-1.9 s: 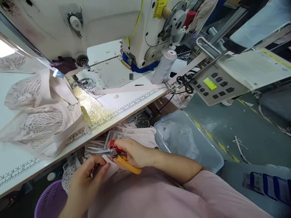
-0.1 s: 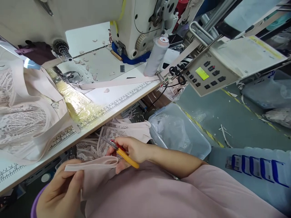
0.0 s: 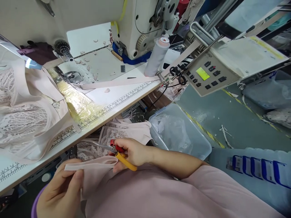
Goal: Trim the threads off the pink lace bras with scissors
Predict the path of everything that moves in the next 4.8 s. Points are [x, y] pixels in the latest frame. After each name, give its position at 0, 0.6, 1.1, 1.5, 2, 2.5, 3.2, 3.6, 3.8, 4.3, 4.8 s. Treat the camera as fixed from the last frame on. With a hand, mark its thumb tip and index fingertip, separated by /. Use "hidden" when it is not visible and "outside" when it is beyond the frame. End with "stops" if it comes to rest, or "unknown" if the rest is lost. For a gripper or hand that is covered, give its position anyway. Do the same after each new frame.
scissors with orange and red handles: [116, 153] [120, 153] [118, 154] [121, 154] [122, 145] [109, 169] [120, 180] [125, 155] [124, 148] [117, 143] [117, 135]
pink lace bra: [100, 160] [101, 158] [99, 159] [97, 165] [94, 166] [78, 194] outside [99, 173] [98, 164] [97, 155] [95, 152]
right hand: [113, 179]/[120, 154] [113, 161]/[119, 155] [109, 168]/[120, 157] [120, 174]/[126, 161] [112, 184]/[113, 155] [84, 190]/[89, 174] [105, 199]/[120, 186] [113, 167]/[125, 158] [112, 161]/[123, 151] [112, 151]/[119, 146] [111, 150]/[117, 144]

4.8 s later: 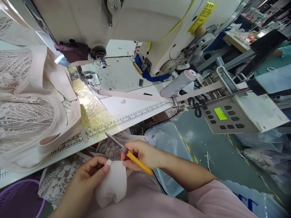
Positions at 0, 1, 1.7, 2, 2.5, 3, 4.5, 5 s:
scissors with orange and red handles: [127, 153] [139, 160] [141, 160] [141, 158] [140, 155] [141, 160] [144, 158] [125, 175]
pink lace bra: [100, 170] [101, 171] [101, 172] [101, 172] [104, 170] [105, 170] [104, 172] [99, 191]
left hand: [112, 163]/[110, 169] [113, 166]/[109, 172] [115, 165]/[111, 172] [115, 164]/[111, 172] [118, 169]/[110, 171] [119, 169]/[114, 165] [116, 168]/[111, 170] [111, 178]/[107, 178]
right hand: [120, 171]/[125, 163] [144, 174]/[150, 161] [146, 168]/[152, 160] [142, 170]/[152, 158] [143, 180]/[148, 156] [144, 185]/[150, 161] [139, 189]/[149, 159] [110, 197]/[131, 175]

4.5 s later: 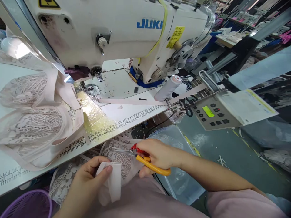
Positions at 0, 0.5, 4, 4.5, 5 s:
scissors with orange and red handles: [140, 156] [122, 171] [131, 194] outside [133, 170]
pink lace bra: [105, 170] [99, 185] outside outside [95, 208]
left hand: [115, 165]/[110, 168] [110, 174]/[107, 175] unknown
right hand: [134, 183]/[145, 158] [108, 189]/[128, 172] outside/[133, 204] outside [141, 211]/[135, 175]

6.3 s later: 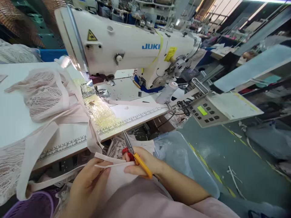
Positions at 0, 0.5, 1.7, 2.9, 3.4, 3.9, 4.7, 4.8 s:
scissors with orange and red handles: [134, 155] [139, 161] [138, 155] [143, 167] [145, 168] [146, 170] [142, 170] [141, 171]
pink lace bra: [116, 174] [115, 173] [126, 162] [128, 161] [124, 163] [124, 165] [123, 163] [122, 163]
left hand: [110, 168]/[116, 167] [105, 166]/[99, 167] [120, 166]/[120, 153] [133, 164]/[127, 169] [128, 163]/[123, 171] [128, 163]/[122, 171] [123, 162]/[118, 167] [122, 161]/[117, 165]
right hand: [123, 178]/[129, 163] [130, 173]/[135, 165] [132, 164]/[143, 160] [147, 187]/[148, 175] [147, 183]/[152, 174] [144, 186]/[153, 174] [139, 190]/[147, 176] [138, 191]/[146, 178]

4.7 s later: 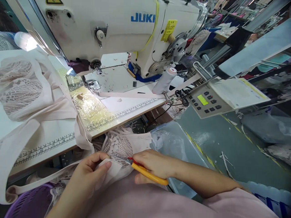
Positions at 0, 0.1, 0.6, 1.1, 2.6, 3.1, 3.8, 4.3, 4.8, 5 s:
scissors with orange and red handles: [135, 165] [134, 166] [133, 167] [134, 166] [199, 129] [208, 124] [146, 103] [155, 107] [122, 151] [116, 160]
pink lace bra: [114, 160] [113, 161] [113, 160] [114, 160] [74, 214] [114, 173] [95, 171] [94, 165] [88, 181] [92, 191]
pink lace bra: [14, 148] [14, 148] [14, 148] [14, 148] [14, 148] [14, 148] outside outside outside outside
right hand: [131, 186]/[140, 171] [130, 187]/[140, 173] [129, 188]/[138, 170] [129, 184]/[140, 169] [150, 154]/[162, 161] [190, 125]/[198, 130] [146, 107]/[155, 111] [160, 110]/[163, 113] [101, 165]/[102, 151] [95, 176]/[99, 168]

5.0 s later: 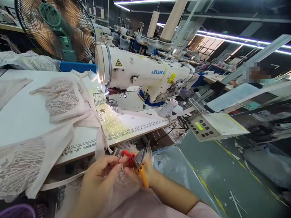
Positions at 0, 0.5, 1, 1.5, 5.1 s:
scissors with orange and red handles: [138, 163] [139, 165] [137, 165] [132, 165] [153, 169]
pink lace bra: [118, 188] [125, 181] [129, 174] [130, 178] hidden
pink lace bra: [30, 163] [30, 163] [30, 163] [30, 163] [115, 177]
left hand: [121, 163]/[122, 162] [125, 159]/[128, 159] [125, 158]/[126, 159] [121, 160]/[121, 166] [96, 176]/[98, 163]
right hand: [122, 173]/[122, 169] [126, 170]/[125, 166] [130, 167]/[134, 167] [130, 168]/[136, 169] [143, 180]/[149, 178]

